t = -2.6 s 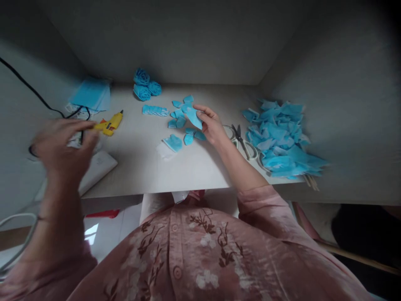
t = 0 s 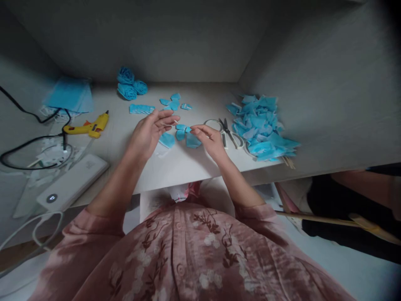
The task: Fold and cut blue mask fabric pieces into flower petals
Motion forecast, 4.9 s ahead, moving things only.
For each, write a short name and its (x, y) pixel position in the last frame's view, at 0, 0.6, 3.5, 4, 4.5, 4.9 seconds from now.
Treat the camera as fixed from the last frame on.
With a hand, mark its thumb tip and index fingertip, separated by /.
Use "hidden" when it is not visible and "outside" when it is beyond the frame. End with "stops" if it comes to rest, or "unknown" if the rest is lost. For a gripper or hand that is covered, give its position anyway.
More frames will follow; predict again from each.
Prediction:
left hand: (155, 102)/(173, 114) (170, 120)/(180, 120) (26, 155)/(21, 148) (32, 163)/(34, 157) (130, 117)/(136, 123) (183, 119)/(183, 128)
right hand: (194, 128)/(189, 129) (183, 130)/(185, 134) (213, 118)/(210, 116) (215, 119)/(211, 118) (198, 122)/(195, 125) (194, 141)/(190, 135)

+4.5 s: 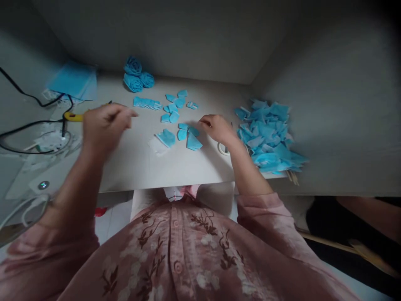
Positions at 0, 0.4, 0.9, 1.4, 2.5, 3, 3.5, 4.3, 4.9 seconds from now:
blue and white mask fabric piece: (194, 142) (192, 140) (189, 109) (182, 119) (182, 122) (183, 113) (185, 109) (180, 113) (183, 116)
left hand: (129, 112)/(136, 118) (186, 118)/(185, 128) (181, 109)/(183, 113) (176, 115)/(175, 104) (187, 126)/(180, 104) (177, 118)/(169, 99) (187, 116)/(183, 122) (184, 119)/(181, 127) (189, 122)/(184, 133)
right hand: (202, 123)/(198, 126) (196, 143)/(192, 135) (194, 114)/(186, 108) (195, 117)/(196, 100) (187, 120)/(186, 108) (189, 118)/(188, 107) (187, 120)/(186, 111) (184, 126)/(184, 127) (189, 118)/(190, 122)

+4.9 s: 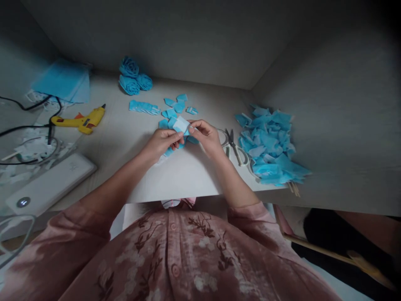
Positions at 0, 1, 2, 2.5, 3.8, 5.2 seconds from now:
blue and white mask fabric piece: (181, 126) (186, 133) (183, 138) (181, 134) (179, 128) (180, 128)
left hand: (188, 132)/(182, 143) (184, 133)/(179, 142) (183, 132)/(178, 142) (179, 129)/(179, 135) (179, 122)/(173, 129) (179, 121)/(174, 129)
right hand: (188, 128)/(189, 130) (185, 131)/(183, 121) (186, 131)/(183, 132) (186, 127)/(184, 134) (181, 137)/(174, 132) (182, 137)/(178, 134)

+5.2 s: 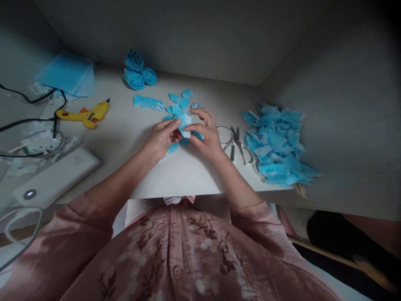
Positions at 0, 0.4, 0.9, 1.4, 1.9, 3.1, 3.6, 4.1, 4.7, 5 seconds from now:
left hand: (185, 117)/(180, 125) (186, 119)/(182, 125) (188, 122)/(183, 128) (189, 126)/(186, 131) (188, 129)/(185, 134) (192, 131)/(186, 132) (189, 131)/(185, 132) stops
right hand: (187, 134)/(183, 131) (189, 129)/(189, 129) (189, 130)/(189, 113) (189, 129)/(188, 125) (192, 125)/(189, 129) (195, 129)/(184, 127) (194, 129)/(183, 127) (195, 122)/(193, 133) (189, 127)/(194, 133) (187, 128)/(193, 133)

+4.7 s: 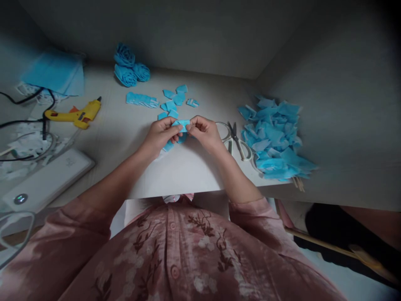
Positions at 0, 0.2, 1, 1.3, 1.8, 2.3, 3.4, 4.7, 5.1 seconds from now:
blue and white mask fabric piece: (181, 125) (181, 126) (179, 120) (178, 119) (169, 115) (171, 120) (168, 129) (185, 133) (184, 131)
thin white tape roll: (221, 130) (221, 130) (205, 136) (199, 138) (191, 132) (195, 133) (188, 135) (192, 127) (195, 119)
left hand: (184, 127)/(180, 129) (182, 127)/(179, 130) (178, 122)/(176, 126) (180, 121)/(178, 120) (175, 114)/(168, 123) (175, 123)/(172, 124) (169, 132)/(162, 131) (185, 136)/(182, 137) (184, 133)/(181, 136)

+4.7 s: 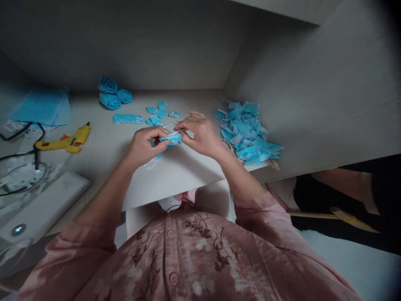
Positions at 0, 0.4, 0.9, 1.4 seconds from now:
blue and white mask fabric piece: (170, 139) (168, 138) (176, 143) (171, 139)
left hand: (170, 142)/(168, 143) (169, 139)/(166, 142) (174, 147)/(176, 150) (171, 141)/(169, 144)
right hand: (182, 132)/(173, 134) (192, 126)/(188, 129) (184, 134)/(184, 137) (193, 134)/(192, 137)

